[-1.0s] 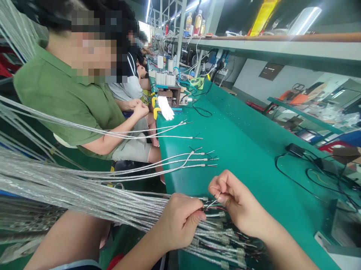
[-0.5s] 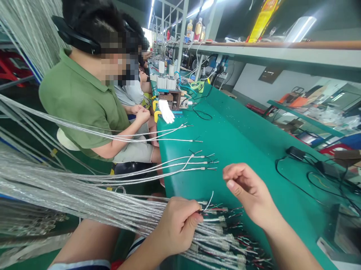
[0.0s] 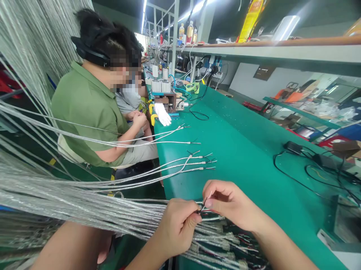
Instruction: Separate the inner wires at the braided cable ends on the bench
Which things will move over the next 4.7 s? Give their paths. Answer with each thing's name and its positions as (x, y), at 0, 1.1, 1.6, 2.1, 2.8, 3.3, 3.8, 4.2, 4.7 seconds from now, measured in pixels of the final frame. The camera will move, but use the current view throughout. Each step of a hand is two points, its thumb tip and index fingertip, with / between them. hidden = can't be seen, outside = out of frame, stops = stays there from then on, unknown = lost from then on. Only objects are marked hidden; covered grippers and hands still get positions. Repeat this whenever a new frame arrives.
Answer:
silver braided cable with exposed inner wires: (201, 210) hidden hidden (197, 201) (197, 202) (201, 201) (203, 206) (201, 203) (202, 203)

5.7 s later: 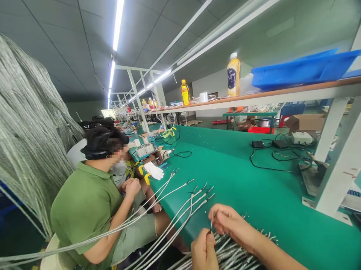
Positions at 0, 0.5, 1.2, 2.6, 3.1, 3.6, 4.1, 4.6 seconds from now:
left hand: (208, 234)/(214, 240) (207, 234)/(214, 242) (212, 232)/(216, 243) (210, 232)/(215, 247) (210, 231)/(216, 245) (215, 230)/(218, 246) (213, 229)/(218, 244) (210, 229)/(216, 239)
right hand: (219, 210)/(212, 218) (211, 219)/(212, 225) (213, 217)/(217, 218) (211, 221)/(214, 222) (213, 221)/(216, 220) (214, 213)/(217, 217) (212, 207)/(215, 215) (214, 203)/(214, 215)

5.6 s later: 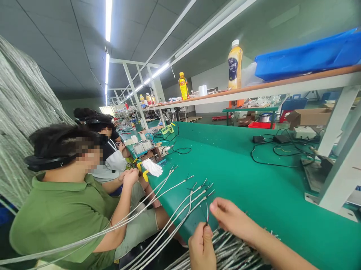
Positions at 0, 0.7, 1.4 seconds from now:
right hand: (211, 203)/(216, 215) (236, 176)/(240, 196) (207, 208)/(217, 229)

